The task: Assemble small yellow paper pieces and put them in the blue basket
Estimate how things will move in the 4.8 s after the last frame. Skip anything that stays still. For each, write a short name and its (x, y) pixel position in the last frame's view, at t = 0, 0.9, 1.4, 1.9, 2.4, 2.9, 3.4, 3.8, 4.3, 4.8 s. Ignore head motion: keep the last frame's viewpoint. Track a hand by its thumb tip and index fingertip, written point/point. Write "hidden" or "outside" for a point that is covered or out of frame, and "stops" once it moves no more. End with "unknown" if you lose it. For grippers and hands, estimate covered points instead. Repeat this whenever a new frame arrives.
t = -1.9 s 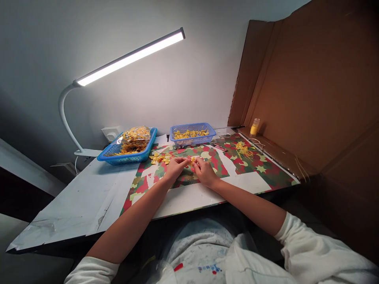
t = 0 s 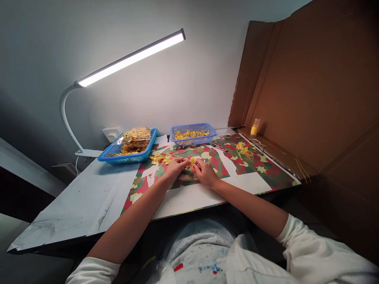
right hand: (194, 165)/(194, 170) (195, 164)/(194, 169) (195, 165)/(194, 169) (194, 165)/(194, 168) (194, 164)/(195, 168) (194, 162)/(195, 165) (196, 163)/(194, 165) (196, 163)/(194, 165) (194, 161)/(191, 158) (194, 162)/(193, 161)

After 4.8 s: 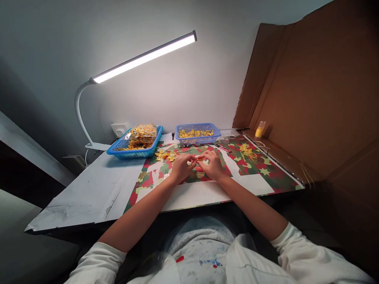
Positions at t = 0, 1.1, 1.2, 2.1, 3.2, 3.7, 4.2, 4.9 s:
left hand: (196, 161)/(196, 162) (194, 162)/(195, 163) (195, 162)/(195, 163) (194, 161)/(195, 163) (191, 162)/(192, 163) (191, 163)/(189, 166) (192, 165)/(191, 167) (194, 145)/(201, 153)
right hand: (198, 161)/(197, 160) (199, 161)/(200, 163) (198, 161)/(198, 163) (200, 157)/(200, 159) (246, 139)/(244, 142) (265, 140)/(261, 143) (258, 136)/(255, 140) (200, 124)/(201, 127)

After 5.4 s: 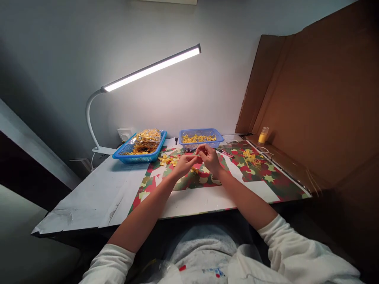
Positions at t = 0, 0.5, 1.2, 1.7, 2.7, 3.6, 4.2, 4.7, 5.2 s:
left hand: (202, 157)/(203, 162) (192, 153)/(195, 156) (192, 155)/(195, 157) (192, 156)/(195, 158) (199, 167)/(199, 168) (196, 159)/(199, 165) (206, 158)/(204, 159) (201, 162)/(201, 165) (201, 160)/(200, 165)
right hand: (199, 151)/(197, 152) (200, 154)/(197, 156) (195, 156)/(191, 155) (195, 158)/(190, 156) (211, 146)/(211, 148) (210, 146)/(210, 148) (205, 147)/(206, 149) (210, 147)/(210, 149) (200, 160)/(200, 161)

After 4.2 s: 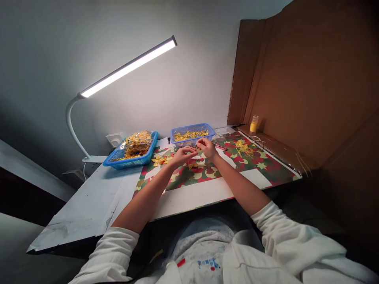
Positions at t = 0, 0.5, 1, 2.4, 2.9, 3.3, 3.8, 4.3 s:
left hand: (198, 154)/(197, 155) (194, 158)/(195, 161) (194, 157)/(194, 161) (190, 155)/(192, 157) (190, 156)/(190, 163) (189, 164)/(189, 165) (197, 167)/(196, 169) (192, 156)/(193, 161)
right hand: (197, 143)/(198, 145) (202, 142)/(202, 144) (194, 156)/(194, 157) (199, 153)/(195, 154) (201, 155)/(198, 158) (201, 155)/(198, 158) (203, 152)/(199, 155) (202, 150)/(198, 152)

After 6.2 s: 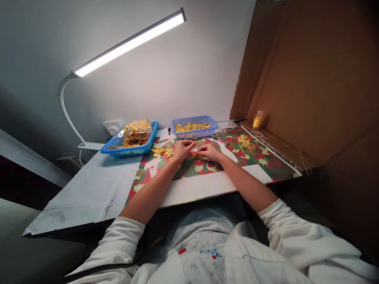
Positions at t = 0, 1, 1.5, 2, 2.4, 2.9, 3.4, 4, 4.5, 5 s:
left hand: (198, 143)/(196, 145) (196, 139)/(195, 142) (193, 137)/(192, 139) (189, 138)/(186, 136) (192, 146)/(197, 149) (179, 141)/(179, 136) (193, 150)/(193, 153) stops

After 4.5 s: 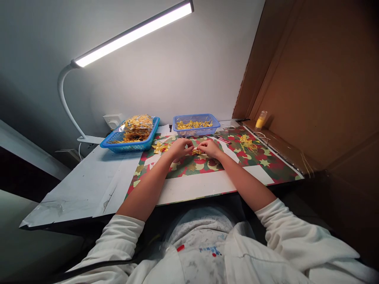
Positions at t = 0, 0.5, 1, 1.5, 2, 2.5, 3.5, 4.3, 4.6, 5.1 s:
left hand: (193, 148)/(192, 151) (193, 147)/(192, 151) (193, 148)/(192, 151) (193, 147)/(192, 150) (194, 149)/(191, 152) (198, 154)/(194, 153) (195, 154)/(191, 156) (195, 156)/(190, 156) (194, 154)/(190, 155) (192, 147)/(189, 151)
right hand: (198, 148)/(197, 151) (193, 151)/(195, 152) (198, 155)/(197, 155) (200, 153)/(197, 154) (199, 151)/(198, 152) (198, 150)/(197, 152) (199, 150)/(199, 152) (199, 150)/(199, 152) (200, 146)/(200, 145) (219, 141)/(223, 141)

